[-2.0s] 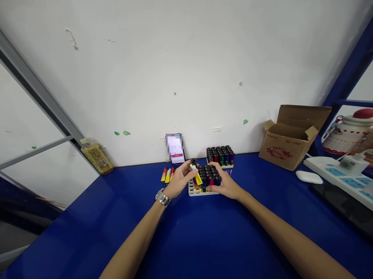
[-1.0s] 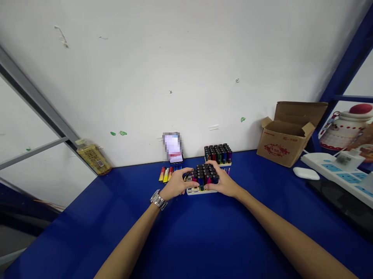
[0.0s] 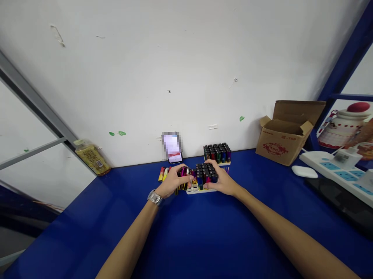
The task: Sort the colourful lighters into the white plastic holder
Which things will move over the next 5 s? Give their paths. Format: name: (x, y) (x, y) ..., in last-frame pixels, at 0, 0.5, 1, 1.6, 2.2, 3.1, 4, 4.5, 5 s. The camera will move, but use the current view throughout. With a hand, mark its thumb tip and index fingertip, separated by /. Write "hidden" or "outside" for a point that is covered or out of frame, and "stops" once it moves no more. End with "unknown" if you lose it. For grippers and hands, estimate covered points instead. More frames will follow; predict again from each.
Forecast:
white plastic lighter holder: (202, 185) (211, 188) (226, 189) stops
bunch of white, pink and gold lighters: (183, 178) (177, 177) (181, 192) (177, 190) (177, 192) (170, 197) (166, 193) (167, 191) (168, 190)
left hand: (196, 177)/(191, 173) (185, 169)/(180, 167) (190, 186)/(184, 185) (185, 180)/(176, 186) (175, 178)/(171, 187) (163, 190)/(165, 183) (162, 207)/(165, 191) (163, 201)/(164, 187) (166, 182)/(165, 171)
right hand: (204, 186)/(204, 165) (219, 192)/(212, 171) (210, 174)/(210, 164) (181, 206)/(182, 190) (178, 209)/(181, 190) (180, 204)/(180, 192) (175, 203)/(172, 198) (174, 203)/(172, 191) (164, 204)/(171, 174)

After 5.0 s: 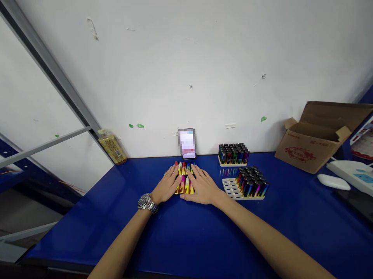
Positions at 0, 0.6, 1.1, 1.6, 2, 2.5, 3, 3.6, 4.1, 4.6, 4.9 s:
bunch of blue, red and pink metallic lighters: hidden hidden hidden hidden hidden (233, 182) (222, 168) (231, 179) (214, 172) (230, 177) (228, 172)
left hand: (181, 176)/(179, 165) (181, 175)/(180, 166) (179, 174)/(180, 166) (194, 179)/(196, 178) (249, 188)/(244, 187) (241, 185)/(238, 184) (225, 163)/(221, 168) (240, 180)/(237, 178) (225, 161)/(218, 164) (241, 177)/(237, 176) (237, 173)/(235, 174)
right hand: (180, 197)/(186, 169) (180, 194)/(185, 170) (180, 194)/(184, 169) (241, 161)/(234, 157) (253, 153)/(242, 161) (254, 155)/(242, 161) (252, 155)/(241, 163) (251, 156)/(241, 164) (250, 158)/(240, 165) stops

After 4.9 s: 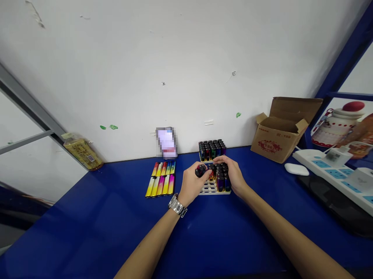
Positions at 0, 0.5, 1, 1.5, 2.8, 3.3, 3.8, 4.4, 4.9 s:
white plastic lighter holder: (213, 186) (212, 186) (213, 186) (213, 185) (217, 178) stops
bunch of blue, red and pink metallic lighters: (203, 170) (195, 164) (196, 178) (195, 171) (158, 186) (159, 186) (161, 181) (162, 182) (164, 183)
blue and gold lighter: hidden hidden hidden (208, 165) (181, 170) (169, 169) (171, 168) stops
red and gold lighter: hidden hidden hidden hidden hidden hidden (164, 176) (184, 165) (181, 166)
left hand: (211, 170)/(209, 171) (199, 159)/(198, 160) (206, 166)/(201, 162) (204, 158)/(198, 160) (161, 164)/(160, 169) (159, 163)/(160, 172) (156, 162)/(161, 169) (163, 168)/(163, 169) (166, 168)/(167, 170)
right hand: (222, 157)/(215, 162) (221, 157)/(214, 163) (221, 157)/(213, 162) (222, 159)/(215, 161) (176, 186)/(178, 169) (166, 171)/(170, 165) (164, 180)/(164, 172) (182, 165)/(188, 165) (182, 165)/(183, 168)

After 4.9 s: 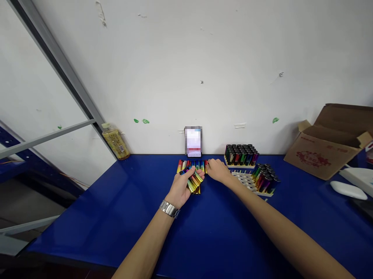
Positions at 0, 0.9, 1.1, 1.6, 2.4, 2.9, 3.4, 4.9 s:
bunch of blue, red and pink metallic lighters: (194, 181) (190, 180) (189, 179) (191, 181) (192, 186) (192, 185) (200, 186) hidden
left hand: (196, 166)/(197, 168) (192, 161)/(194, 165) (187, 159)/(192, 164) (190, 161)/(195, 166) (191, 160)/(197, 168) (190, 160)/(200, 169) (192, 159)/(207, 167) (220, 174)/(222, 178)
right hand: (208, 165)/(208, 168) (206, 196)/(202, 170) (204, 201)/(202, 181) (202, 199)/(202, 177) (210, 198)/(214, 185) (205, 183)/(208, 178) (200, 198)/(196, 175) (261, 160)/(254, 161)

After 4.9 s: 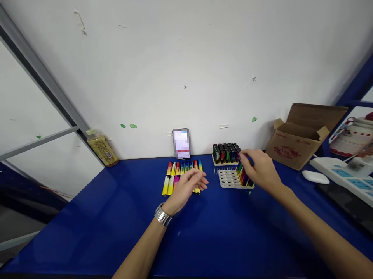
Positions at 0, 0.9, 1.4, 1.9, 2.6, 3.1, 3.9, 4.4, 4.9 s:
white plastic lighter holder: (236, 179) (240, 182) (237, 182) (242, 183) (242, 182) (238, 181) stops
bunch of green, pink and gold metallic lighters: hidden (232, 169) (225, 162) (241, 173) (237, 166) (222, 161) (174, 170) (171, 170) (171, 172)
left hand: (204, 173)/(207, 176) (243, 172)/(236, 171) (227, 157)/(224, 159) (246, 174)/(246, 173) (247, 169)/(238, 168) (226, 152)/(222, 159) (179, 159)/(178, 165) (174, 159)/(175, 164) (174, 160)/(172, 167)
right hand: (240, 157)/(236, 158) (254, 159)/(241, 160) (255, 159)/(242, 161) (255, 158)/(242, 161) (256, 158)/(242, 161) (247, 162)/(242, 161) (203, 174)/(205, 174) (200, 173)/(202, 173) (185, 151)/(187, 142)

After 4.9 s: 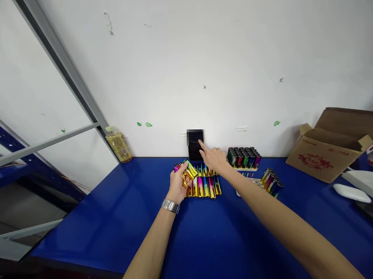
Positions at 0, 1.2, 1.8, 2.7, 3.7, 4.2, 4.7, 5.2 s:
bunch of green, pink and gold metallic lighters: (187, 173) (196, 177) (199, 177) (204, 181) (211, 184) hidden hidden hidden
orange-red and gold lighter: hidden hidden hidden hidden (217, 187) (226, 169) (224, 167) (228, 166)
magenta and gold lighter: hidden hidden hidden hidden hidden (204, 182) (209, 188) (218, 191)
left hand: (191, 161)/(187, 168) (205, 166)/(199, 174) (210, 168)/(199, 175) (213, 167)/(209, 174) (224, 176)/(219, 178) (217, 171)/(215, 176) (215, 169)/(216, 176) (220, 172)/(225, 175)
right hand: (200, 152)/(201, 142) (222, 176)/(218, 165) (220, 172)/(213, 163) (228, 197)/(224, 176) (219, 191)/(213, 171) (229, 177)/(225, 172) (227, 171)/(220, 165) (221, 205)/(212, 178)

